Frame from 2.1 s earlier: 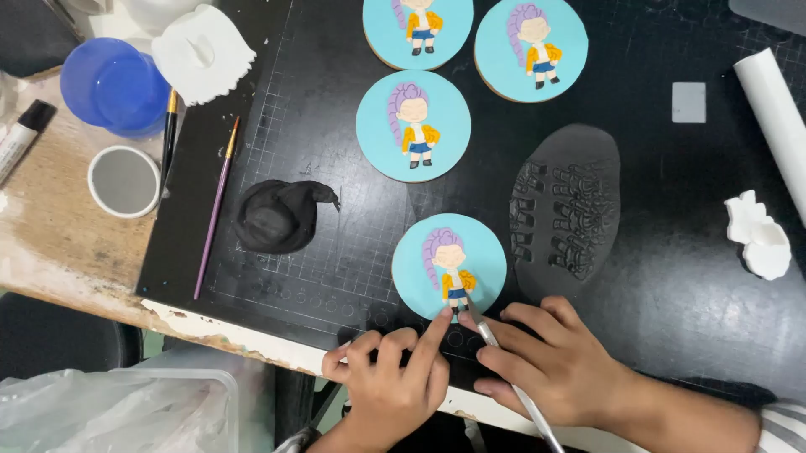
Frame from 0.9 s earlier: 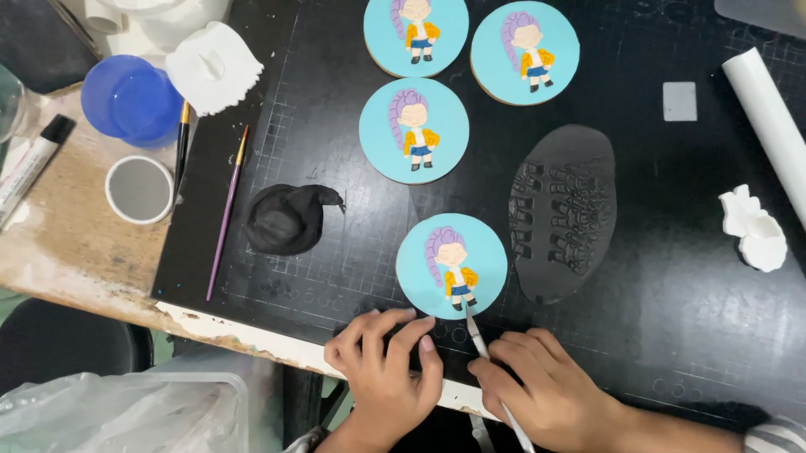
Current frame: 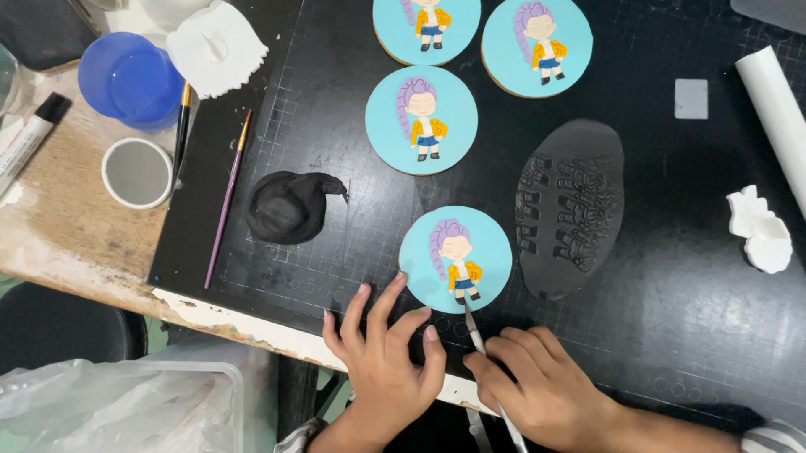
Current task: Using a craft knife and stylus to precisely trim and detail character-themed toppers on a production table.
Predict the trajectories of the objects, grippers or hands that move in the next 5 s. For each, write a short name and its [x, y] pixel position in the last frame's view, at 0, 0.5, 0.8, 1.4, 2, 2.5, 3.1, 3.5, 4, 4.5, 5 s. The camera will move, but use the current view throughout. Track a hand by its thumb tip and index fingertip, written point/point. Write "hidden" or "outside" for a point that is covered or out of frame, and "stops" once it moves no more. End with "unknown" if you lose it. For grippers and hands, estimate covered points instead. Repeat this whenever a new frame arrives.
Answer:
silver craft knife: [495, 384] [495, 383] [501, 389] [568, 412] [592, 402] [552, 383] [538, 384] [538, 383] [572, 398] [573, 393] [573, 372]
left hand: [428, 330]/[428, 317] [428, 329]/[426, 318] [434, 336]/[429, 322] [470, 382]/[469, 379] [471, 383]/[453, 379] [446, 419]/[416, 400] [446, 390]/[431, 385] [450, 386]/[435, 380] [468, 368]/[471, 367] [470, 380]/[467, 377] [445, 398]/[427, 386]
right hand: [486, 368]/[474, 360] [486, 367]/[476, 360] [489, 382]/[478, 376] [522, 432]/[522, 435] [542, 400]/[542, 437] [518, 373]/[540, 380] [508, 375]/[530, 385] [503, 369]/[525, 378] [521, 396]/[542, 406] [523, 397]/[553, 404] [519, 353]/[541, 362]

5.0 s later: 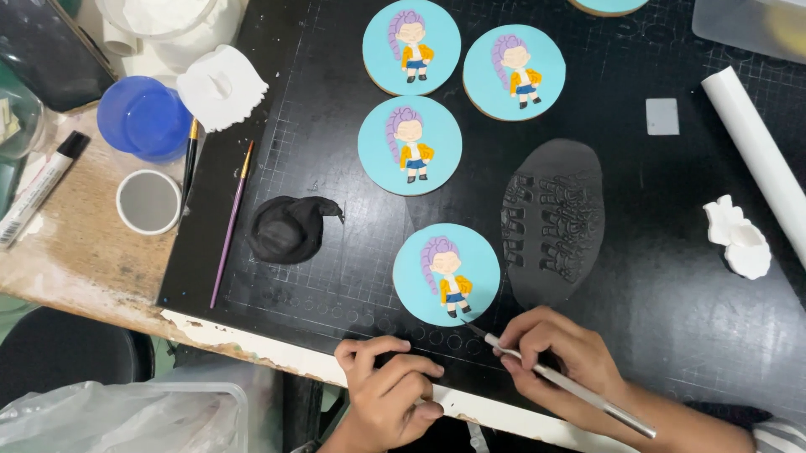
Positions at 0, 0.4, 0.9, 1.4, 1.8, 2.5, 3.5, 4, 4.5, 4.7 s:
silver craft knife: [559, 379] [554, 376] [559, 370] [555, 369] [552, 364] [551, 360] [549, 267] [518, 288] [530, 293] [528, 299]
left hand: [435, 405]/[420, 396] [454, 376]/[429, 377] [455, 374]/[428, 377] [468, 372]/[435, 373] [470, 373]/[437, 372] [467, 373]/[433, 371] [449, 356]/[440, 332] [468, 369]/[463, 355] [462, 355]/[455, 347] [458, 345]/[450, 338]
right hand: [507, 362]/[528, 369] [503, 358]/[524, 367] [507, 356]/[529, 364] [502, 353]/[522, 362] [501, 350]/[521, 358] [501, 348]/[521, 355] [525, 292]/[526, 255] [493, 323]/[484, 269] [499, 324]/[504, 287] [496, 325]/[502, 290]

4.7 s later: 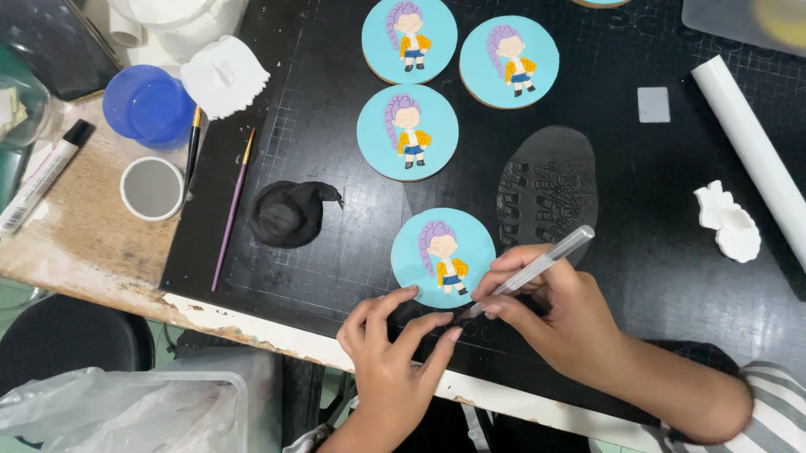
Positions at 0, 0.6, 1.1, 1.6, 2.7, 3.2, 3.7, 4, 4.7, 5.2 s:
silver craft knife: [523, 277] [504, 273] [512, 294] [515, 309] [538, 355] [540, 355] [539, 354] [540, 352] [540, 350] [560, 361]
left hand: [455, 325]/[447, 318] [449, 330]/[444, 318] [453, 328]/[446, 309] [454, 328]/[445, 307] [447, 327]/[434, 305] [448, 329]/[439, 307] [448, 329]/[438, 307] [447, 331]/[434, 304] [448, 329]/[441, 305] [451, 326]/[440, 305]
right hand: [492, 302]/[498, 268] [471, 297]/[472, 264] [476, 309]/[468, 272] [475, 309]/[457, 288] [500, 350]/[517, 355] [502, 348]/[520, 355] [502, 347]/[519, 353] [500, 345]/[518, 351] [500, 342]/[519, 348] [531, 346]/[533, 338]

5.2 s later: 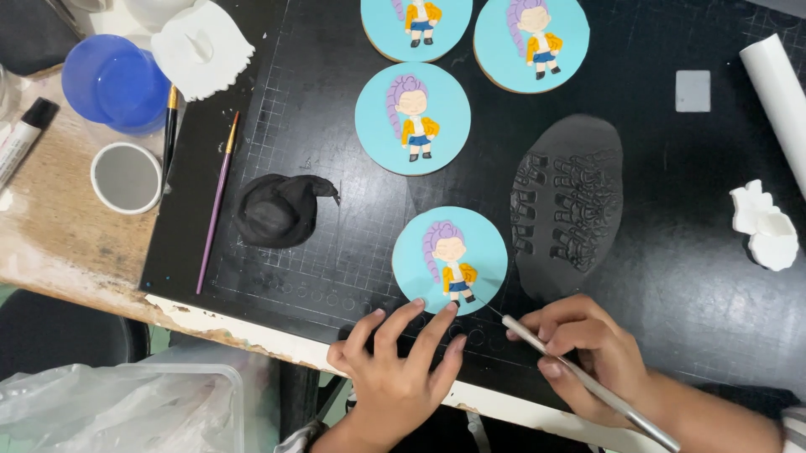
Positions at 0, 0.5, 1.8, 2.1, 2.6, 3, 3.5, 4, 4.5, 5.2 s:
silver craft knife: [582, 377] [571, 380] [526, 347] [523, 351] [522, 356] [553, 352] [528, 369] [517, 359] [528, 354] [566, 338]
right hand: [549, 359]/[552, 350] [560, 415]/[536, 364] [495, 391]/[516, 351] [497, 397]/[510, 350] [501, 398]/[499, 347] [535, 390]/[515, 351] [506, 400]/[496, 357] [486, 385]/[492, 345] [502, 387]/[502, 347] [537, 343]/[544, 323]

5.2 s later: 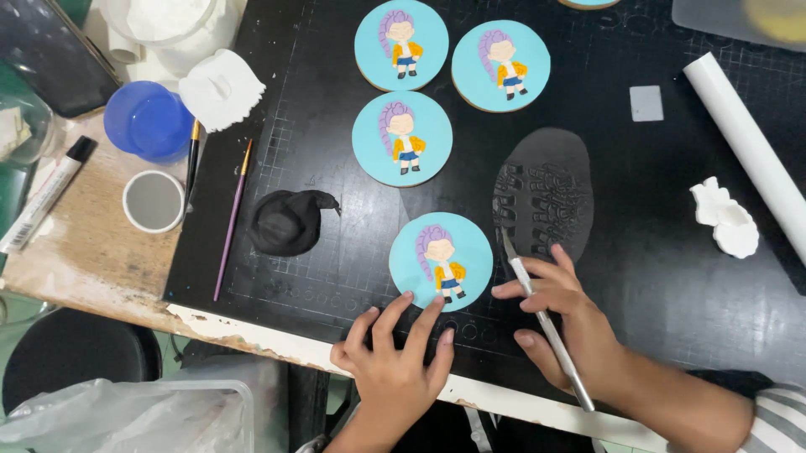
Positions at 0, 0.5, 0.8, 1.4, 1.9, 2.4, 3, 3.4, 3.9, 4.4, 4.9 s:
silver craft knife: [547, 322] [549, 307] [564, 311] [503, 275] [535, 255] [641, 34] outside outside [616, 72] [457, 326] [704, 215]
round turquoise character topper: [441, 262] [441, 262] [441, 262] [440, 262] [436, 270] [504, 47] outside stops
round turquoise character topper: [588, 3] [588, 3] [588, 3] [588, 3] [588, 3] [588, 3] outside outside [592, 67] [440, 314] [439, 310]
left hand: [446, 327]/[440, 300] [424, 324]/[419, 327] [403, 329]/[401, 338] [455, 327]/[397, 294] [459, 322]/[417, 272] [511, 115]/outside [503, 17]/outside [516, 1]/outside [464, 296]/[459, 253] [414, 348]/[387, 292] [464, 361]/[408, 294]
right hand: [522, 330]/[526, 310] [518, 310]/[531, 301] [527, 308]/[534, 300] [477, 294]/[484, 273] [507, 262]/[502, 241] [611, 29]/[614, 8] outside outside [547, 122]/[607, 48] [421, 373]/[437, 310] [678, 202]/[659, 178]

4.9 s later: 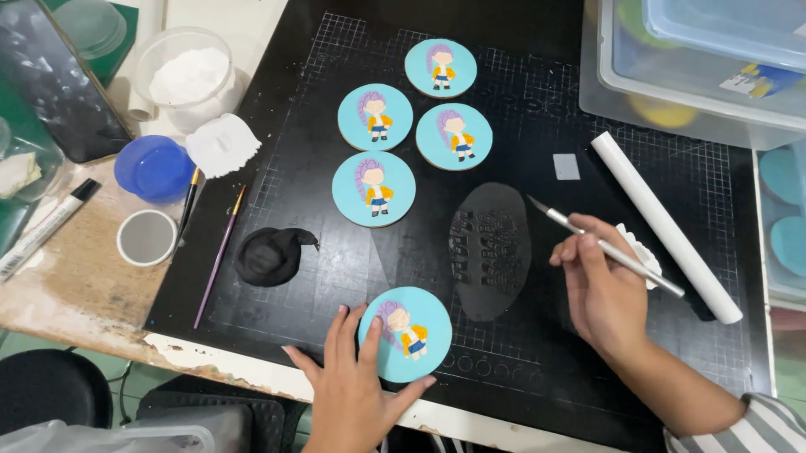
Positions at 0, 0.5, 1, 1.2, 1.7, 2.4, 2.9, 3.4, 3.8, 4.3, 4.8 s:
silver craft knife: [606, 247] [612, 229] [570, 189] [563, 166] [552, 189] [546, 191] [545, 194] [544, 195] [562, 169] [547, 176] [542, 176]
round turquoise character topper: [405, 333] [405, 307] [409, 301] stops
left hand: [429, 384]/[379, 318] [424, 370]/[394, 282] [389, 320]/[356, 260] [374, 310]/[352, 259] [368, 312]/[349, 266] [372, 312]/[357, 271] stops
right hand: [586, 236]/[573, 219] [576, 217]/[590, 208] [532, 194]/[548, 182] [531, 178]/[541, 162] [512, 200]/[523, 187] [505, 201]/[517, 191] [505, 202]/[512, 195] [503, 202]/[509, 197] [528, 176]/[540, 173] [505, 189]/[522, 178] [501, 190]/[517, 179]

